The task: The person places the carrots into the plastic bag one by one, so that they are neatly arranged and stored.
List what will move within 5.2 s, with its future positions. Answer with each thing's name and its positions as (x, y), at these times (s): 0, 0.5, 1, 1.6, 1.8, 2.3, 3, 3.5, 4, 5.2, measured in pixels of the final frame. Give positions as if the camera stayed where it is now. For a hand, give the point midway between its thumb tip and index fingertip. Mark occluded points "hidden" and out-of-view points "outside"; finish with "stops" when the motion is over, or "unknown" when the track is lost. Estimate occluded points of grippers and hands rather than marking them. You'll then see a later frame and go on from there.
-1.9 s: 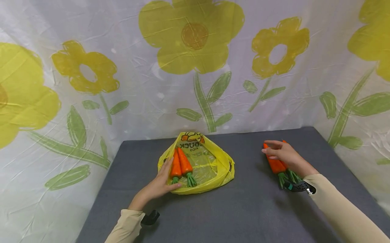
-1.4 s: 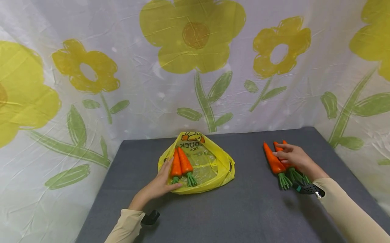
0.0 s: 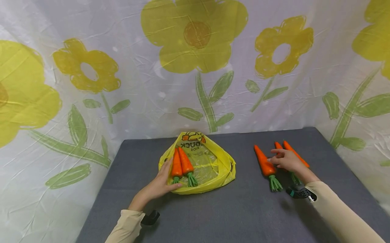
orange toy carrot with green top: (266, 166) (255, 168) (256, 168) (257, 168) (257, 168) (258, 167) (254, 161) (248, 158) (240, 158) (212, 157)
right hand: (264, 155) (251, 162) (251, 162) (252, 162) (252, 162) (252, 162) (249, 155) (242, 152) (234, 152) (205, 151)

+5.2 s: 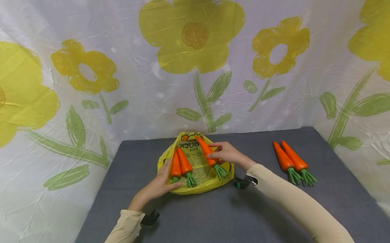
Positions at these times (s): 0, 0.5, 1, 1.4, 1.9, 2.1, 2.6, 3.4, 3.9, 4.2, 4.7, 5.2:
orange toy carrot with green top: (210, 157) (200, 159) (195, 160) (194, 162) stops
right hand: (204, 151) (194, 153) (190, 155) (189, 156) (189, 157) (189, 157) (190, 158) stops

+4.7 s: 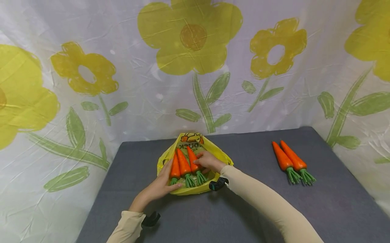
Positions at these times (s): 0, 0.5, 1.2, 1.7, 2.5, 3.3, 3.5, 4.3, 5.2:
orange toy carrot with green top: (285, 161) (285, 161) (285, 161) (285, 161) (285, 161) (283, 161) (282, 161) (276, 161) (272, 161)
right hand: (191, 159) (192, 158) (207, 150) (230, 152) (273, 147) (278, 150) (278, 151) (273, 154) (267, 157)

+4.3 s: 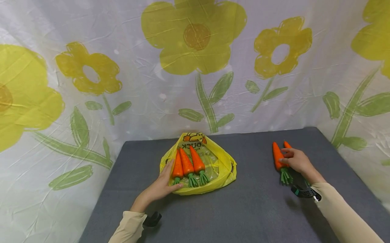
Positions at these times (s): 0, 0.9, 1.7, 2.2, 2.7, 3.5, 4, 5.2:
orange toy carrot with green top: (280, 161) (275, 161) (273, 160) (265, 156) (256, 155) (237, 154) (227, 157) (209, 157)
right hand: (276, 155) (271, 158) (268, 155) (261, 152) (251, 150) (234, 150) (222, 152) (205, 153)

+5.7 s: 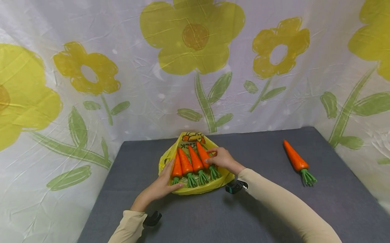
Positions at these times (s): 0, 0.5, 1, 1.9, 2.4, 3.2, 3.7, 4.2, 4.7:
right hand: (202, 156) (202, 158) (202, 158) (200, 158) (201, 158) (204, 155) (214, 151) (228, 146) (251, 144)

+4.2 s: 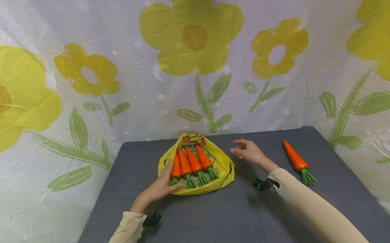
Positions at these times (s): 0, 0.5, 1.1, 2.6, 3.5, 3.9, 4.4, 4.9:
orange toy carrot with green top: (298, 161) (298, 161) (298, 161) (297, 162) (296, 162) (294, 160) (292, 159) (283, 156)
right hand: (228, 146) (251, 144) (277, 144) (294, 158) (293, 159) (292, 158) (289, 157) (279, 153)

